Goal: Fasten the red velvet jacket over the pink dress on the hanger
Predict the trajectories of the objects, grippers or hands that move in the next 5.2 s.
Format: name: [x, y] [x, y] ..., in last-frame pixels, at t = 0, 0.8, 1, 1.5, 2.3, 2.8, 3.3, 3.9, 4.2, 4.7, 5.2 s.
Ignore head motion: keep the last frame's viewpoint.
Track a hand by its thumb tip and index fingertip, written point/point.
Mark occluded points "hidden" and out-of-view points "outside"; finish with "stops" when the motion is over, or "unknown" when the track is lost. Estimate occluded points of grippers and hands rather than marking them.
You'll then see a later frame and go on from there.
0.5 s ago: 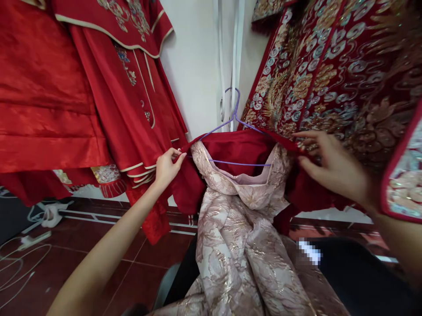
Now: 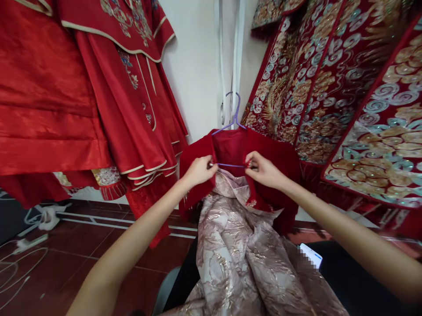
red velvet jacket: [254, 154] [248, 181] [248, 181] [247, 183] [249, 176] [244, 172] stops
left hand: [217, 166]/[214, 168] [225, 167]/[225, 164] [225, 166]/[225, 163] [229, 166]/[227, 166] [226, 174]/[228, 172] [212, 175]/[219, 179] [216, 174]/[225, 179] [204, 176]/[212, 191] [204, 180]/[203, 177] [208, 179]/[207, 174] [206, 175]/[208, 175]
right hand: [246, 170]/[247, 163] [236, 165]/[229, 161] [234, 163]/[227, 161] [233, 163]/[228, 160] [239, 166]/[239, 164] [229, 188]/[237, 182] [232, 188]/[233, 190] [225, 191]/[226, 191] [223, 189]/[225, 190] [214, 173]/[215, 175] [214, 175]/[215, 173]

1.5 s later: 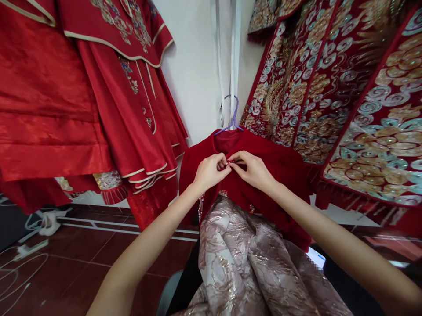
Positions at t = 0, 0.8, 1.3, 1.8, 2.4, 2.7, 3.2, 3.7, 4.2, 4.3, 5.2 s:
red velvet jacket: [247, 184] [249, 177] [245, 174] stops
left hand: [229, 168]/[227, 167] [227, 176]/[228, 174] [213, 177]/[220, 181] [217, 176]/[226, 180] [205, 178]/[213, 193] [205, 182]/[204, 179] [209, 181]/[208, 177] stops
right hand: [233, 164]/[229, 162] [239, 167]/[239, 165] [230, 189]/[237, 184] [233, 190]/[234, 192] [226, 193]/[227, 193] [224, 190]/[226, 192] [214, 175]/[216, 177] [215, 177]/[216, 175] [220, 178]/[220, 176] [220, 178]/[220, 176] [214, 176]/[214, 175]

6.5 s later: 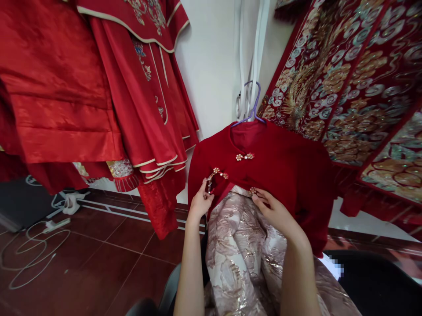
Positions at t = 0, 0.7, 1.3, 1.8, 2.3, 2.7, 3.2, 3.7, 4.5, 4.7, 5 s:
left hand: [213, 196]/[206, 179] [218, 200]/[213, 185] [220, 204]/[220, 196] [220, 199]/[220, 194] [223, 198]/[221, 195] [217, 196]/[217, 192] [216, 195]/[218, 192] [222, 197]/[221, 195] [224, 190]/[227, 195] [223, 183]/[227, 186] [222, 175]/[223, 174]
right hand: [254, 197]/[253, 190] [245, 193]/[247, 190] [234, 205]/[234, 202] [226, 194]/[227, 193] [226, 194]/[226, 194] [227, 194]/[228, 192] [237, 189]/[237, 188] [230, 198]/[229, 192] [224, 202]/[228, 194] [232, 205]/[234, 197] [239, 204]/[241, 197]

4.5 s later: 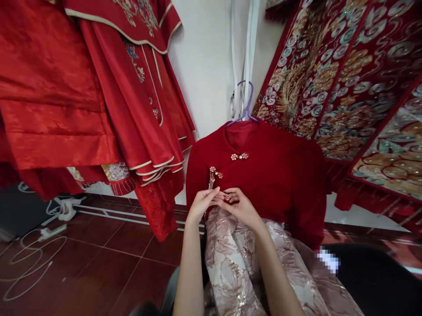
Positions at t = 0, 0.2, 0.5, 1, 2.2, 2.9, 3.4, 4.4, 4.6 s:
pink brocade dress: [239, 256] [239, 256] [239, 256] [239, 256] [239, 256] [239, 256] [239, 256] [239, 256] [264, 241]
red velvet jacket: [253, 173] [253, 172] [256, 171] [257, 171] [268, 173] [262, 172] [266, 152] [251, 162] [207, 203]
left hand: [222, 190]/[224, 194] [221, 182]/[224, 186] [219, 175]/[220, 174] [218, 174]/[219, 171] [246, 158]/[243, 159] [243, 152]/[241, 153] [203, 147]/[207, 129] unknown
right hand: [222, 202]/[225, 193] [230, 204]/[232, 196] [237, 202]/[238, 195] [234, 203]/[237, 197] [258, 207]/[256, 201] [265, 181]/[270, 176] [268, 160]/[283, 132] [319, 155]/[317, 152] [321, 130]/[317, 129]

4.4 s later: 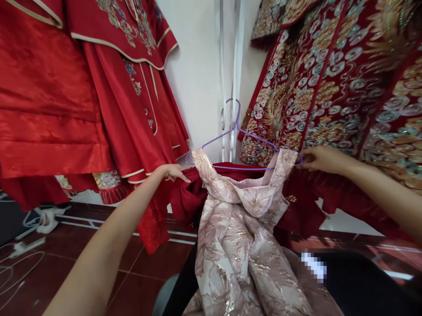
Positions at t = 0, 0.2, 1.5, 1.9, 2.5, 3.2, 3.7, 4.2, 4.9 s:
pink brocade dress: [243, 239] [243, 243] [243, 252] [244, 252] [244, 255] [243, 248] [242, 248] [243, 245] [240, 240]
red velvet jacket: [237, 173] [194, 212] [194, 212] [194, 212] [194, 212] [194, 212] [194, 212] [194, 212] [195, 206]
right hand: [300, 166]/[298, 164] [299, 145]/[297, 143] [306, 190]/[305, 195] unknown

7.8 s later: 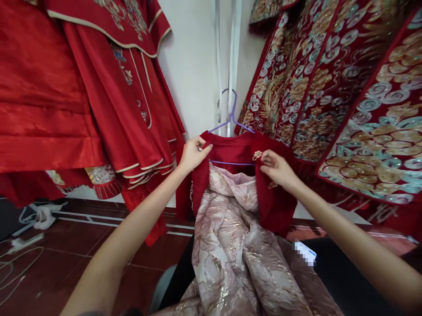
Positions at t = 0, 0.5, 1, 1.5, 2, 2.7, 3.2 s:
red velvet jacket: [245, 154] [247, 178] [246, 180] stops
left hand: [212, 146]/[206, 148] [224, 162]/[226, 151] [224, 161]/[225, 157] [223, 162]/[225, 156] [224, 164]/[229, 159] [230, 164]/[231, 161] [229, 162]/[230, 164]
right hand: [260, 168]/[261, 161] [241, 177]/[238, 156] [236, 159]/[234, 155] [236, 160]/[231, 157] [237, 159]/[232, 156] [236, 161]/[235, 154] [235, 163]/[235, 150]

